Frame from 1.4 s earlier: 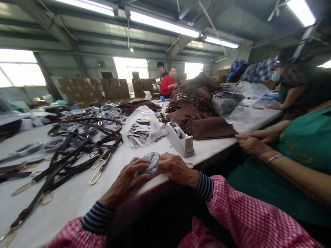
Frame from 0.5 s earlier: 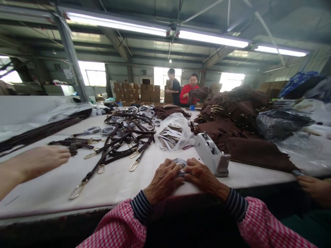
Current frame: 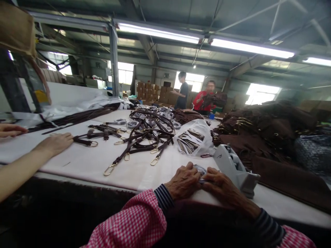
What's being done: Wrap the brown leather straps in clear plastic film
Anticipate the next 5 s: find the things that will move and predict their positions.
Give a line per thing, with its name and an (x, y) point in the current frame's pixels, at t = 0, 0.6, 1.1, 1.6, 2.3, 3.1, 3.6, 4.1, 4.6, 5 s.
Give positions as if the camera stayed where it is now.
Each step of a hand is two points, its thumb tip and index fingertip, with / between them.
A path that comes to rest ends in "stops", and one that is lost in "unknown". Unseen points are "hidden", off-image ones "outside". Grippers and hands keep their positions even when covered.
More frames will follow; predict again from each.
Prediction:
coiled film-wrapped strap: (200, 174) (171, 144) (170, 144) (171, 144) (174, 148) (181, 153) (189, 163) (188, 163) (186, 163) (188, 161)
small wrapping strip: hidden hidden hidden hidden (187, 150) (185, 158) (189, 166) (189, 165) (188, 166) (189, 161)
left hand: (203, 186)/(200, 182) (175, 137)/(175, 146) (172, 138)/(171, 144) (173, 139)/(173, 144) (174, 141)/(174, 144) (187, 154)/(184, 158) (190, 170)/(187, 174) (190, 170)/(188, 163) (189, 171)/(190, 158) (189, 170)/(188, 166)
right hand: (201, 183)/(202, 187) (191, 147)/(191, 150) (184, 148)/(185, 149) unknown

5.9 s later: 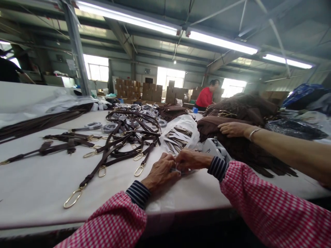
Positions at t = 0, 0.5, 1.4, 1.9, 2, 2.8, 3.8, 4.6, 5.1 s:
coiled film-wrapped strap: (176, 166) (177, 162) (180, 166) (180, 164) (181, 163) (181, 164) (178, 158) (174, 157) (173, 157)
piece of clear tape: hidden hidden hidden hidden (244, 164) (247, 164) (200, 172) (178, 159) hidden
left hand: (180, 174)/(179, 171) (180, 173)/(178, 174) (182, 175)/(178, 173) (182, 172)/(177, 172) (182, 172)/(177, 172) (183, 173)/(179, 171) (180, 160)/(178, 164) (177, 160)/(175, 163) (177, 159)/(174, 164)
right hand: (180, 168)/(180, 172) (181, 170)/(178, 173) (200, 176)/(191, 167) (246, 163)/(245, 173) (244, 163)/(243, 172) (249, 164)/(249, 167) (200, 170)/(204, 177) (178, 158)/(183, 167) (178, 156)/(182, 166)

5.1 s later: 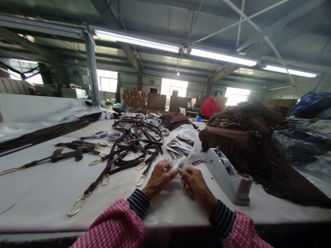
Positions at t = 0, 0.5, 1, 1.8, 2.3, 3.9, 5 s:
coiled film-wrapped strap: (174, 167) (174, 175) (173, 179) (178, 185) (180, 181) (179, 184) hidden
left hand: (178, 170)/(174, 174) (177, 165)/(175, 175) (179, 169)/(174, 177) (173, 157)/(176, 171) (174, 159)/(180, 173) (182, 198)/(180, 193) (158, 151)/(155, 150)
right hand: (178, 166)/(183, 176) (179, 166)/(182, 177) (180, 174)/(175, 171) (190, 182)/(190, 184) (185, 176)/(189, 178) (195, 176)/(195, 181) (194, 174)/(196, 179)

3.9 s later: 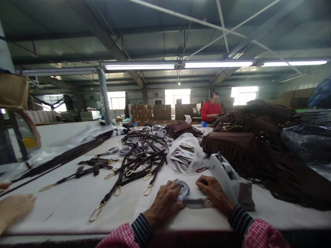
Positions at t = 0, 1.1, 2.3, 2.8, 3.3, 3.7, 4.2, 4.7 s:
brown leather strap with gold clasps: hidden hidden hidden hidden hidden (152, 156) (157, 166) (156, 167)
brown leather strap with gold clasps: hidden hidden (153, 156) (156, 160) (157, 173) stops
left hand: (185, 204)/(182, 200) (161, 161)/(159, 160) (156, 163)/(155, 164) (160, 166)/(159, 163) (154, 161)/(153, 159) (155, 156)/(153, 161) (155, 177)/(155, 175) (156, 176)/(155, 176)
right hand: (197, 183)/(198, 187) (196, 180)/(199, 186) (196, 181)/(198, 187) (196, 181)/(198, 187) (196, 181)/(198, 187) (196, 181)/(198, 187) (190, 185)/(192, 189) (172, 205)/(172, 206)

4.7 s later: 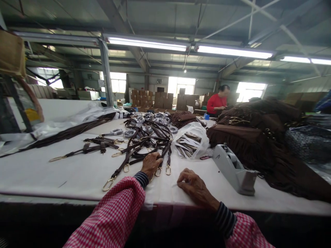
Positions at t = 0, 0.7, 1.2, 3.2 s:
clear plastic film sleeve: (168, 189) (168, 189) (173, 190) (176, 224)
left hand: (162, 159)/(161, 159) (163, 155)/(162, 152) (178, 204)/(179, 208) unknown
right hand: (179, 184)/(179, 185) (183, 180)/(183, 181) (180, 188)/(182, 189) outside

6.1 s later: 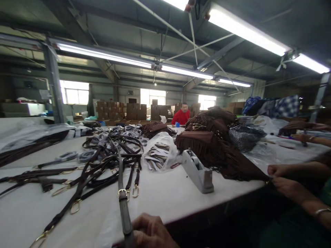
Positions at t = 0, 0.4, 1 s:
brown leather strap with gold clasps: (122, 193) (109, 217) (124, 200)
right hand: (125, 242)/(125, 237) outside (119, 207)/(121, 219)

